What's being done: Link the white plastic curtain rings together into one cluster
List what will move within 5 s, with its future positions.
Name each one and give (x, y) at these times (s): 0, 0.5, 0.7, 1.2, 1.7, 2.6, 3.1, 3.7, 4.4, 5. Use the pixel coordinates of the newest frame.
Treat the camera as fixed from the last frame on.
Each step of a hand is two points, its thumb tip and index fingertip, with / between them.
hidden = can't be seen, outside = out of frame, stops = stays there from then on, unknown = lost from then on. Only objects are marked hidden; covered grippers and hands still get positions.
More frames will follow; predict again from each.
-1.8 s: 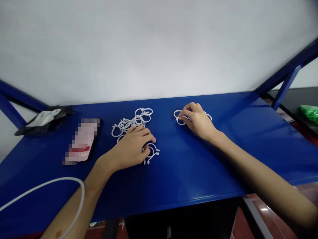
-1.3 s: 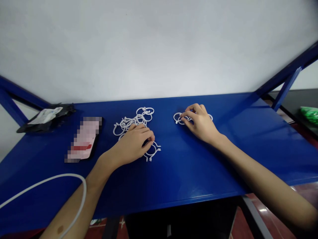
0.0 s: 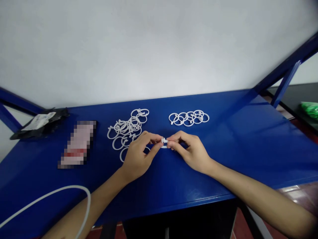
white plastic curtain ring: (164, 143) (164, 150) (164, 143) (172, 120) (170, 120) stops
white plastic curtain ring: hidden hidden hidden (146, 154) (150, 155) (162, 145) (163, 149) (167, 117) stops
white plastic curtain ring: (144, 112) (144, 112) (144, 112) (144, 112) (144, 112) (144, 112) (144, 112) (144, 112) (136, 110) (129, 108)
left hand: (160, 142)/(162, 141) (162, 148)/(166, 153) (159, 144)/(164, 142) (146, 149)/(154, 149) (151, 146)/(150, 151) (160, 141)/(163, 140) (161, 145)/(163, 153) (143, 124)/(145, 122) (142, 115)/(142, 119) (127, 111)/(128, 111)
right hand: (169, 143)/(168, 143) (169, 153)/(166, 155) (169, 144)/(166, 145) (172, 115)/(171, 117) (173, 116)/(172, 118) (164, 145)/(165, 146) (165, 150)/(166, 154) (171, 119)/(168, 120) (174, 123)/(170, 120) (168, 142)/(163, 138)

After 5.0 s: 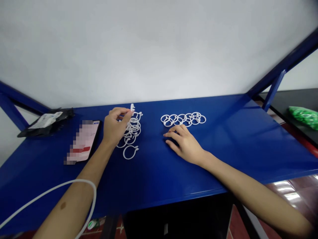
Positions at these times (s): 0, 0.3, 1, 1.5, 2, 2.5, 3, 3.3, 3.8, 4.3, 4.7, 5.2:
white plastic curtain ring: (133, 109) (133, 111) (164, 147) (183, 130) (168, 143) (165, 138) (164, 145) (164, 147) (210, 132) stops
white plastic curtain ring: (131, 111) (131, 113) (164, 140) (159, 140) (151, 140) (144, 140) (137, 141) (137, 141) (140, 141) (142, 142) (147, 139) (162, 150)
left hand: (131, 111)/(131, 112) (130, 115)/(130, 115) (157, 142)/(159, 146) (153, 140)/(154, 143) (159, 143)/(155, 139) (162, 148)/(166, 141) (162, 142)/(162, 142) (162, 143)/(164, 145) (140, 141)/(146, 140) (145, 137)/(144, 136) (147, 133)/(147, 134) (163, 145)/(163, 140)
right hand: (168, 141)/(163, 137) (168, 140)/(164, 135) (164, 146)/(158, 140) (174, 126)/(171, 129) (171, 139)/(164, 132) (171, 140)/(166, 139) (167, 146)/(166, 147) (167, 150)/(164, 151) (207, 126)/(207, 128) (211, 126)/(210, 126) (209, 123)/(208, 119) (164, 153)/(164, 148)

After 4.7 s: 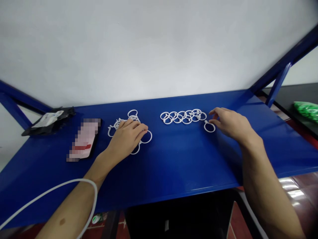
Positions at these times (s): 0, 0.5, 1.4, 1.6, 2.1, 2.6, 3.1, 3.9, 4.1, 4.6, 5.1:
white plastic curtain ring: (146, 137) (161, 147) (165, 142) (166, 144) (202, 122) stops
white plastic curtain ring: (134, 147) (134, 147) (134, 147) (134, 147) (134, 147) (134, 147) (157, 146) (166, 143) (167, 145) (171, 140) (206, 126)
left hand: (146, 131)/(147, 131) (163, 142)/(163, 137) (163, 142)/(166, 140) (166, 146)/(170, 145) (136, 141)/(145, 137) (139, 142)/(144, 143) (155, 139)/(159, 138) (163, 143)/(165, 143) (165, 147)/(167, 149) (153, 133)/(156, 130) (126, 129)/(133, 131)
right hand: (210, 119)/(209, 115) (164, 151)/(163, 145) (169, 143)/(167, 145) (170, 147)/(169, 150) (204, 124)/(203, 124) (207, 126)/(205, 126) (176, 139)/(174, 134) (169, 145)/(168, 147) (171, 148)/(169, 151) (175, 139)/(170, 137) (203, 122)/(204, 122)

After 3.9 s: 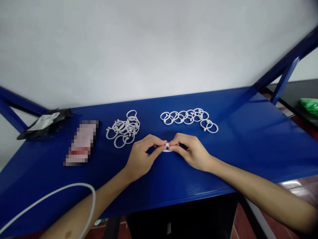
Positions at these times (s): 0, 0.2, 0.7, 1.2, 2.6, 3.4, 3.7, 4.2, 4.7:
white plastic curtain ring: (167, 147) (169, 149) (173, 142) (210, 126) (203, 129) stops
white plastic curtain ring: hidden hidden hidden hidden hidden (163, 149) (163, 148) (151, 144) (162, 146)
white plastic curtain ring: hidden hidden hidden hidden hidden (161, 155) (160, 153) (161, 141) hidden
white plastic curtain ring: hidden hidden hidden hidden hidden (164, 152) (164, 151) (169, 138) (163, 134)
white plastic curtain ring: hidden hidden hidden hidden hidden (159, 159) (158, 155) (161, 144) hidden
left hand: (165, 145)/(167, 145) (167, 149)/(169, 152) (153, 135)/(156, 132) (125, 131)/(133, 132) (121, 118)/(121, 119) (163, 142)/(167, 146) (161, 141)/(165, 143) (152, 135)/(157, 137) (162, 141)/(163, 139)
right hand: (170, 148)/(169, 150) (173, 151)/(171, 154) (177, 141)/(172, 139) (206, 122)/(207, 122) (172, 148)/(169, 147) (166, 155)/(161, 149) (166, 153)/(165, 149) (171, 138)/(172, 137) (169, 148)/(168, 145)

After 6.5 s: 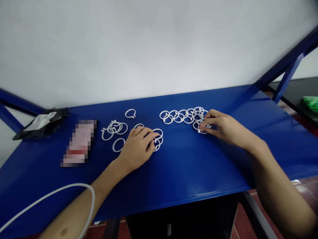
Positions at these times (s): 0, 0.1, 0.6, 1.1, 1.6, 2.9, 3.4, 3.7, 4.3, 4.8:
white plastic curtain ring: (157, 139) (157, 139) (161, 142) (165, 140) (168, 144) (196, 134) (193, 132) stops
white plastic curtain ring: (157, 134) (157, 134) (157, 134) (157, 134) (157, 134) (157, 134) (159, 135) (170, 150) (169, 150) (171, 157)
left hand: (152, 139)/(159, 135) (152, 139)/(158, 136) (156, 141)/(159, 142) (161, 145)/(163, 138) (162, 144)/(167, 144) (162, 146)/(164, 142) (158, 140)/(161, 140) (168, 151)/(171, 153) (167, 148)/(172, 143) (168, 154)/(176, 159)
right hand: (201, 130)/(199, 129) (201, 130)/(198, 129) (178, 143)/(170, 138) (171, 145)/(168, 144) (173, 148)/(170, 146) (195, 129)/(194, 130) (190, 128)/(190, 128) (172, 157)/(168, 150) (171, 151)/(171, 152) (173, 161)/(171, 163)

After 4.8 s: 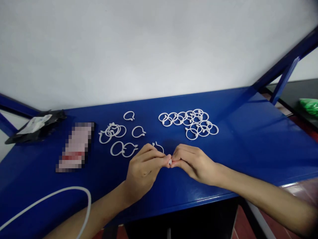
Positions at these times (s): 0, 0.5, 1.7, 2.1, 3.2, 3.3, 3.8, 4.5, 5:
white plastic curtain ring: (170, 161) (182, 130) (185, 136) (186, 133) stops
white plastic curtain ring: (158, 149) (158, 149) (162, 151) (161, 154) (168, 157) (169, 157) (184, 136) (180, 136) (180, 135)
white plastic curtain ring: (138, 132) (138, 132) (138, 132) (138, 132) (138, 132) (138, 132) (139, 134) (155, 140) (168, 154)
left hand: (167, 158)/(175, 163) (161, 150)/(158, 146) (158, 147)/(157, 150) (159, 148)/(158, 151) (168, 156)/(169, 161) (168, 156)/(170, 162) (142, 136)/(144, 129) (154, 140)/(156, 141) (164, 151)/(166, 151)
right hand: (173, 165)/(170, 167) (186, 135)/(184, 135) (189, 143)/(185, 133) (189, 137)/(188, 134) (173, 159)/(172, 162) (172, 160)/(172, 163) (184, 131)/(185, 132) (178, 141)/(174, 137) (170, 154)/(171, 156)

